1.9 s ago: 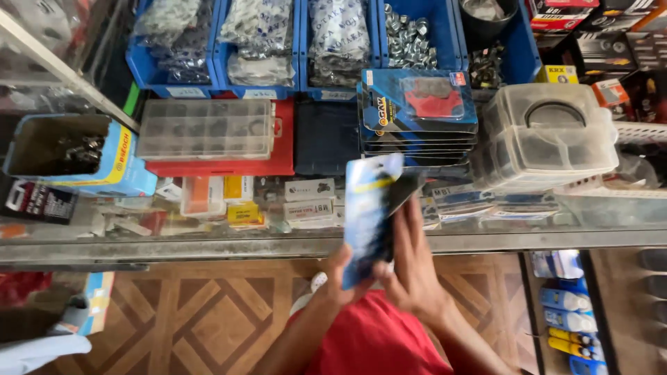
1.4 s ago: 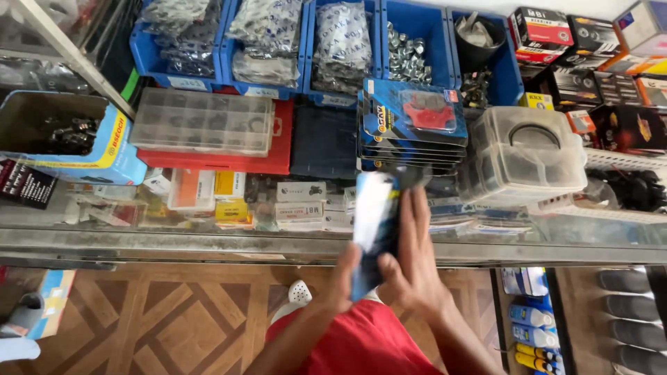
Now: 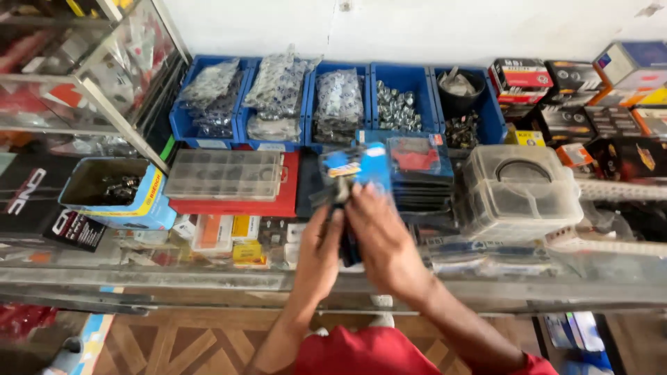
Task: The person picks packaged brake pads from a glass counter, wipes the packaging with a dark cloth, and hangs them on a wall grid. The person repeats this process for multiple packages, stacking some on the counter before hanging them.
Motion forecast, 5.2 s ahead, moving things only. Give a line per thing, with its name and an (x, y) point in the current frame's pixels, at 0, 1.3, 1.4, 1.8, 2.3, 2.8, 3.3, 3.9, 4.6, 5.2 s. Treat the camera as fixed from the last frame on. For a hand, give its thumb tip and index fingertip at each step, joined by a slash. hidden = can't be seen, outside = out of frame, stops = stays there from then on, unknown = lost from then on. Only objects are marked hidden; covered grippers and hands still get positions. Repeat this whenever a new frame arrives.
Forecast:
blue brake pad package: (355, 193) outside outside outside outside outside hidden hidden hidden hidden
blue brake pad package: (411, 156) (411, 156) (411, 156) (411, 156) (411, 156) (411, 156) (416, 164) (411, 149) (379, 163) (377, 171)
dark cloth: (340, 203) outside outside outside outside outside (505, 20) (461, 156) (395, 142) (402, 161)
left hand: (337, 221)/(347, 204) outside outside outside outside outside (426, 93)/(428, 73) (402, 180)/(360, 135) (368, 176)/(381, 169) (358, 176)/(380, 167)
right hand: (367, 234)/(351, 203) outside outside outside outside outside (437, 177)/(429, 128) (420, 181)/(427, 131) (407, 188)/(392, 149) (405, 158)/(398, 156)

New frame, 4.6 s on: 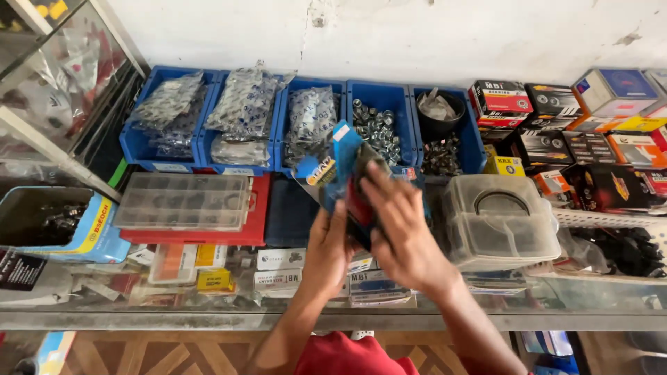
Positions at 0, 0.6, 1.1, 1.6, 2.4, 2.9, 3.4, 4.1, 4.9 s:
blue brake pad package: (354, 182) (346, 194) (365, 213) (350, 159) (365, 188) (350, 175) (356, 188) (367, 162) (326, 175)
dark cloth: (367, 177) (373, 199) (353, 165) (309, 182) (374, 144) (370, 186) (369, 183) (326, 126) (362, 178)
left hand: (339, 205)/(354, 197) (326, 211)/(351, 198) (339, 210)/(362, 200) (268, 149)/(325, 160) (338, 191)/(359, 172) (315, 177)/(333, 157) (390, 231)/(362, 155) (309, 186)/(371, 153) (289, 152)/(346, 121)
right hand: (380, 230)/(363, 186) (378, 196)/(370, 194) (353, 171)/(360, 162) (313, 205)/(308, 196) (383, 153)/(375, 138) (380, 204)/(372, 189) (387, 223)/(389, 174) (340, 246)/(335, 149) (364, 234)/(363, 197)

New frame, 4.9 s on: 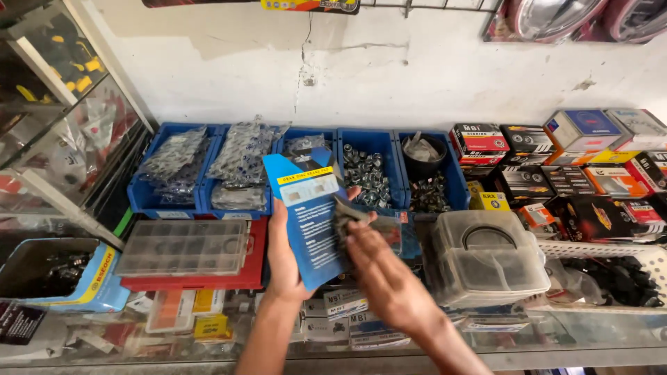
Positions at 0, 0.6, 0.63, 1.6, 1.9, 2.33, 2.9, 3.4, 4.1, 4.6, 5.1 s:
blue brake pad package: (312, 221) (381, 182) (384, 180) outside outside outside hidden hidden hidden hidden hidden
blue brake pad package: (388, 231) (388, 231) (388, 231) (388, 231) (388, 231) (388, 231) (388, 231) (354, 229) (283, 218) (263, 222) (319, 258)
dark cloth: (348, 221) (424, 246) (431, 238) (467, 48) outside outside hidden hidden (353, 223) (293, 260) (335, 227)
left hand: (277, 202)/(329, 171) (399, 204)/(342, 146) (400, 201)/(347, 139) outside outside outside (371, 131)/(342, 93) (331, 244)/(318, 222) (279, 238)/(287, 222) (250, 240)/(267, 231) (306, 277)/(318, 277)
right hand: (354, 275)/(349, 239) (407, 247)/(405, 217) (415, 237)/(415, 211) (490, 5)/outside outside outside (453, 206)/(453, 195) (387, 276)/(377, 217) (351, 233)/(347, 198) (301, 271)/(294, 252) (332, 232)/(343, 217)

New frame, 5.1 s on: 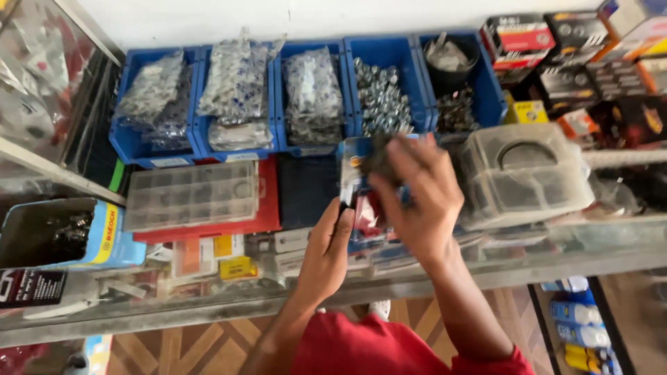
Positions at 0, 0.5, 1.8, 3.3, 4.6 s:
blue brake pad package: (370, 196) (425, 215) (431, 213) (360, 253) (318, 272)
dark cloth: (384, 158) (463, 157) (476, 213) (368, 215) (294, 258)
left hand: (349, 216)/(360, 214) (416, 242)/(423, 233) (424, 247)/(413, 211) (345, 286)/(352, 248) (314, 301)/(321, 272)
right hand: (379, 164)/(394, 146) (451, 173)/(469, 151) (479, 221)/(487, 196) (375, 230)/(366, 205) (300, 268)/(290, 263)

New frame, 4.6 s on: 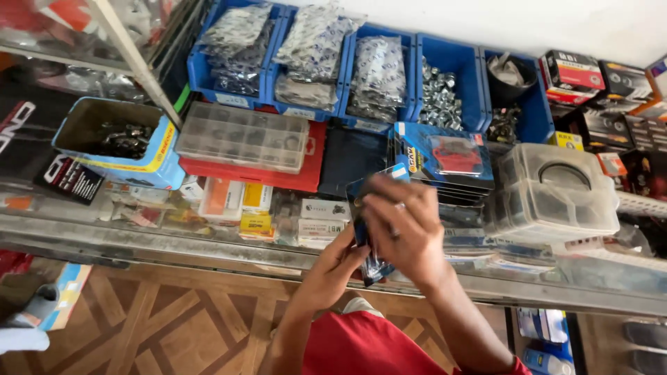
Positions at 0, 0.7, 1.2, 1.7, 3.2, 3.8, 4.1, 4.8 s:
blue brake pad package: (373, 227) (332, 192) (365, 216) (355, 209) (396, 245) (375, 264) (374, 249) (521, 248)
dark cloth: (371, 198) (345, 239) (385, 181) (386, 198) (406, 231) (418, 232) (417, 234) (590, 192)
left hand: (365, 250)/(376, 227) (309, 221)/(309, 208) (346, 238)/(358, 221) (335, 232)/(342, 217) (347, 266)/(414, 206) (376, 277)/(394, 241) (375, 283)/(398, 226) (475, 243)/(523, 195)
right hand: (371, 210)/(370, 200) (348, 264)/(343, 260) (385, 196)/(386, 183) (373, 221)/(376, 211) (399, 347)/(400, 250) (406, 311)/(407, 223) (398, 336)/(405, 253) (559, 296)/(565, 209)

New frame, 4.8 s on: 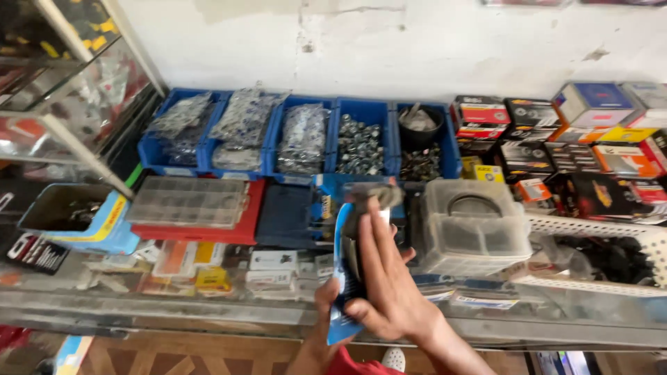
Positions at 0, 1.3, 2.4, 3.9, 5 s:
blue brake pad package: (349, 271) outside outside hidden hidden
blue brake pad package: (349, 198) (349, 198) (349, 198) (355, 185) (346, 208)
dark cloth: (365, 214) (469, 32) outside (375, 172) (361, 206)
left hand: (295, 273)/(355, 223) outside outside (327, 218)/(284, 180) (317, 209)/(333, 202)
right hand: (348, 309)/(354, 230) outside outside (361, 225)/(371, 159) (368, 205)/(366, 192)

